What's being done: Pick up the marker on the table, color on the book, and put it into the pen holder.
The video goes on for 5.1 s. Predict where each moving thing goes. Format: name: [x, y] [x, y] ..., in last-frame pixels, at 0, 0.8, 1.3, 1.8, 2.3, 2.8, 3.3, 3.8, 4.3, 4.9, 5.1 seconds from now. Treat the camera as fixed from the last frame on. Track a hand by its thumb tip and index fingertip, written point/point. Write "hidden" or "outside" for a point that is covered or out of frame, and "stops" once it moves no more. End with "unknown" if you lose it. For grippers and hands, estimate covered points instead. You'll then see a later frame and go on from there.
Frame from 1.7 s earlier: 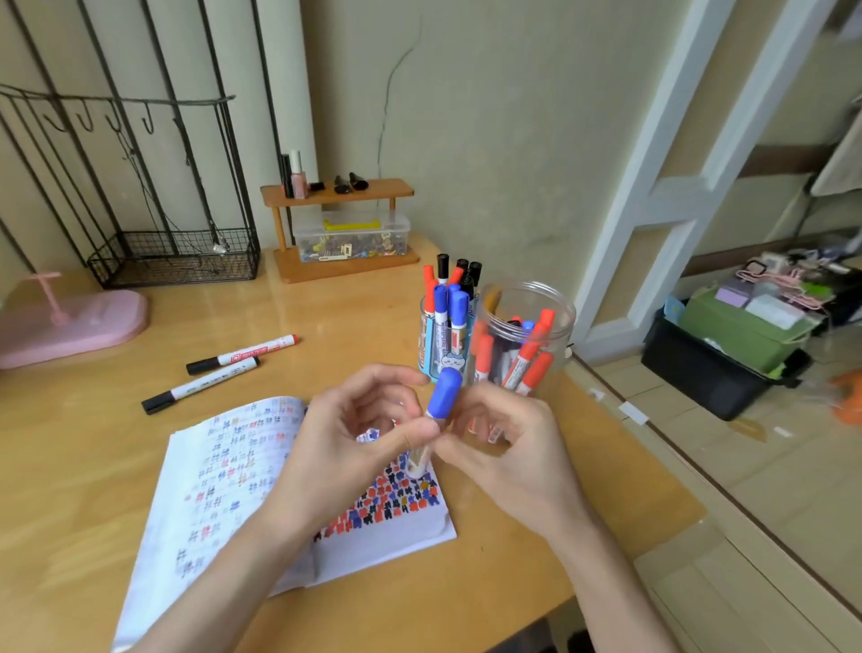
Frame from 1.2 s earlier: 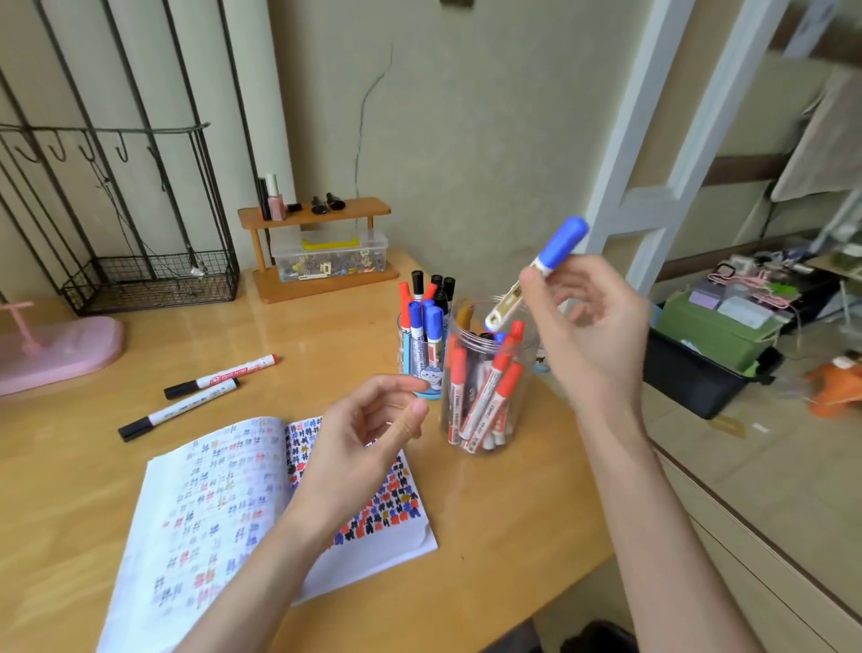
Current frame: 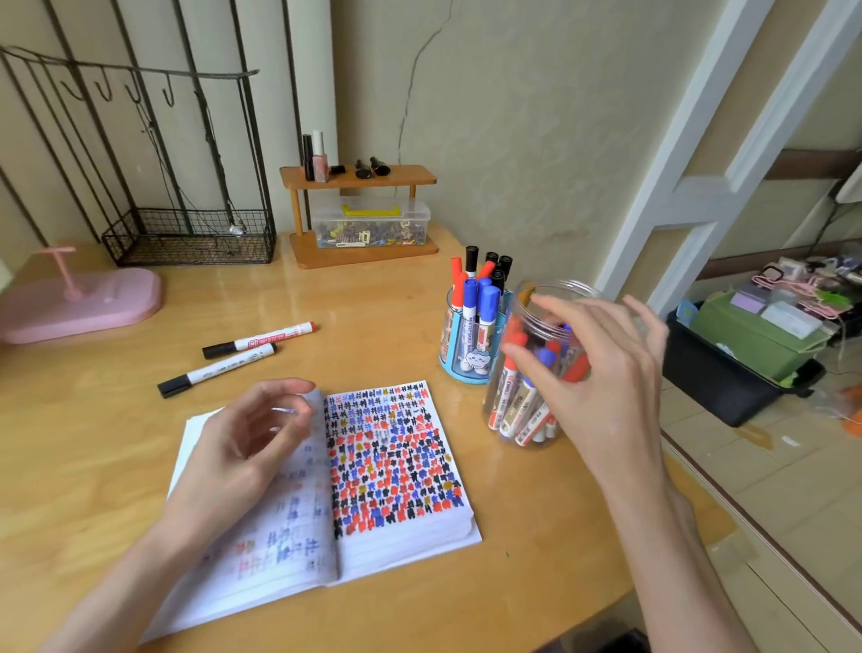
white marker with black end: [218, 369] [221, 370] [243, 368] [386, 425] [413, 444] [487, 428] [488, 448] [379, 490] [372, 494] stops
black cap of black-ended marker: [174, 386] [175, 392] [192, 382] [321, 451] [350, 472] [322, 471] [324, 449] [294, 469] stops
left hand: [307, 419]/[315, 397] [190, 396]/[172, 379] [205, 386]/[202, 377] [345, 458]/[349, 434] [370, 475]/[358, 488] [333, 457]/[352, 499] [332, 446]/[348, 464] [326, 462]/[337, 486] stops
right hand: [511, 347]/[545, 304] [347, 430]/[349, 403] [345, 429]/[341, 413] [384, 410]/[373, 448] [409, 426]/[399, 475] [484, 412]/[465, 430] [466, 445]/[464, 454] [365, 496]/[368, 507] [359, 503]/[362, 512] [358, 502]/[363, 512] [356, 507]/[359, 517]

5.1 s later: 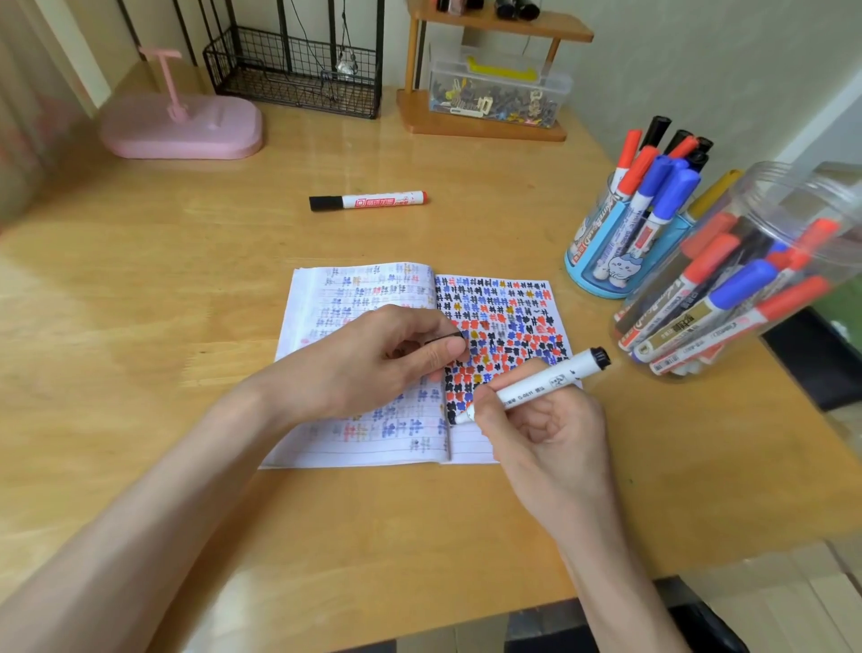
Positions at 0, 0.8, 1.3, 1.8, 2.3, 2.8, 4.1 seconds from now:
white marker with black end: [533, 386] [601, 378] [551, 373] [563, 371] [732, 425] outside hidden
black cap of black-ended marker: [457, 337] [458, 344] [465, 346] [476, 345] [630, 423] outside hidden
left hand: [461, 346]/[462, 368] [467, 360]/[466, 347] [476, 363]/[477, 352] [497, 359]/[505, 351] [589, 432]/[589, 391] outside [359, 235]/[359, 197]
right hand: [478, 395]/[487, 405] [548, 364]/[546, 363] [552, 358]/[518, 355] [558, 359]/[524, 352] [806, 406]/[736, 415] outside [473, 328]/[480, 299]

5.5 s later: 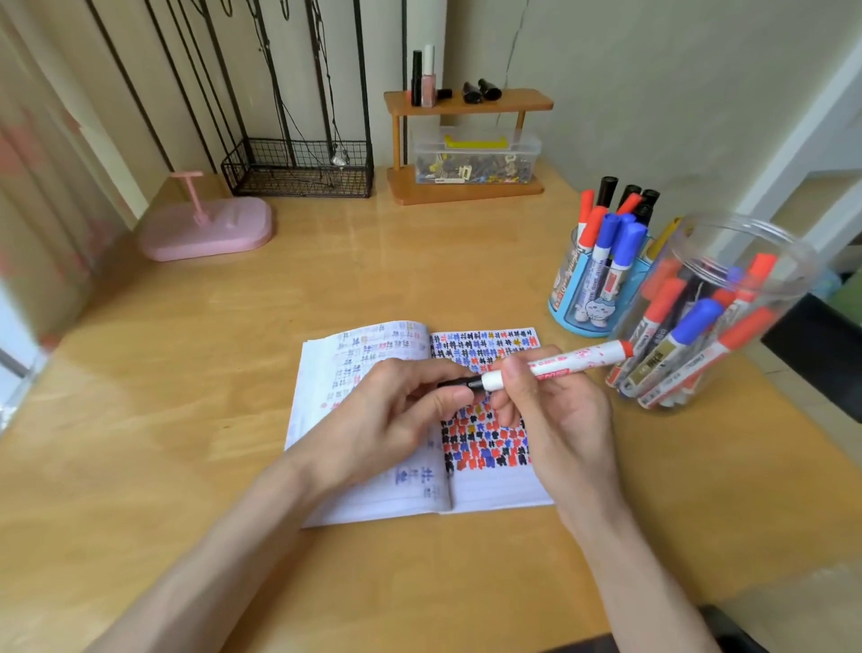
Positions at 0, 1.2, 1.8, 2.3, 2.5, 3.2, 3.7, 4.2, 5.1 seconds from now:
white marker with red label and end: [541, 369] [550, 404] [535, 421] [537, 420] [537, 418] [534, 422] [589, 410] [546, 410] [549, 401]
black cap of red-labeled marker: [465, 384] [446, 372] [443, 391] [442, 391] [443, 390] [443, 390] [457, 413] [450, 403] [462, 396]
left hand: [466, 390]/[478, 400] [451, 382]/[456, 362] [446, 398]/[451, 393] [445, 398]/[448, 392] [445, 398]/[450, 393] [445, 398]/[450, 391] [453, 428]/[463, 401] [455, 418]/[460, 396] [470, 408]/[478, 394]
right hand: [511, 361]/[498, 377] [483, 422]/[492, 433] [464, 437]/[479, 454] [462, 437]/[476, 448] [464, 437]/[481, 450] [464, 442]/[478, 454] [525, 397]/[518, 405] [508, 409]/[510, 407] [524, 405]/[522, 392]

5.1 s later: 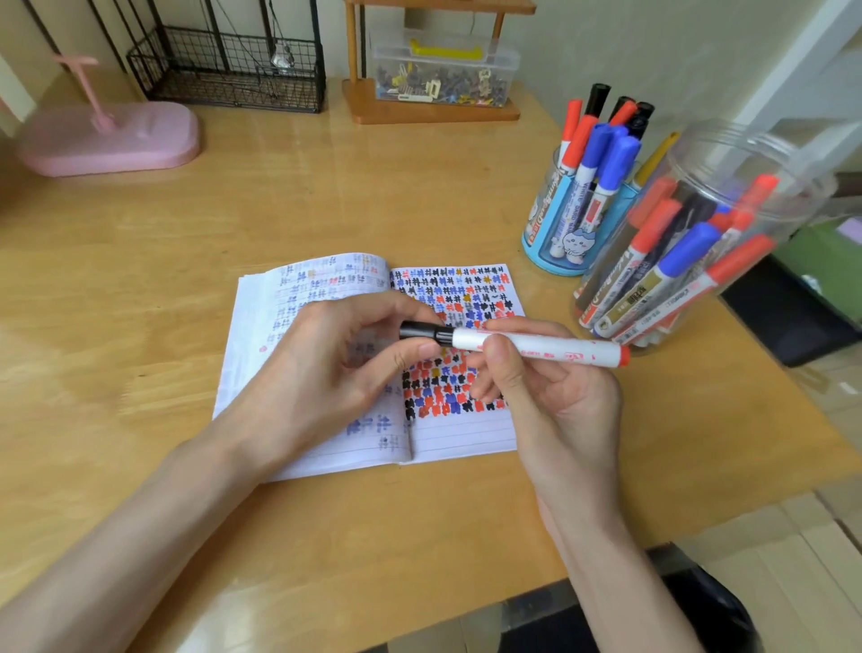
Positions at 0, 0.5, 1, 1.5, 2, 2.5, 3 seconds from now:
white marker with red label and end: [519, 345] [599, 368] outside [843, 650] hidden hidden hidden
black cap of red-labeled marker: [426, 333] [506, 371] outside outside hidden hidden hidden
left hand: [434, 346]/[444, 331] [515, 388]/[522, 357] [849, 520]/[817, 499] outside [683, 378]/[677, 373] [430, 323]/[434, 328] [417, 306]/[428, 316]
right hand: [497, 342]/[494, 329] [662, 355]/[623, 354] outside outside [741, 397]/[733, 395] [486, 358]/[488, 356] [493, 353]/[492, 352]

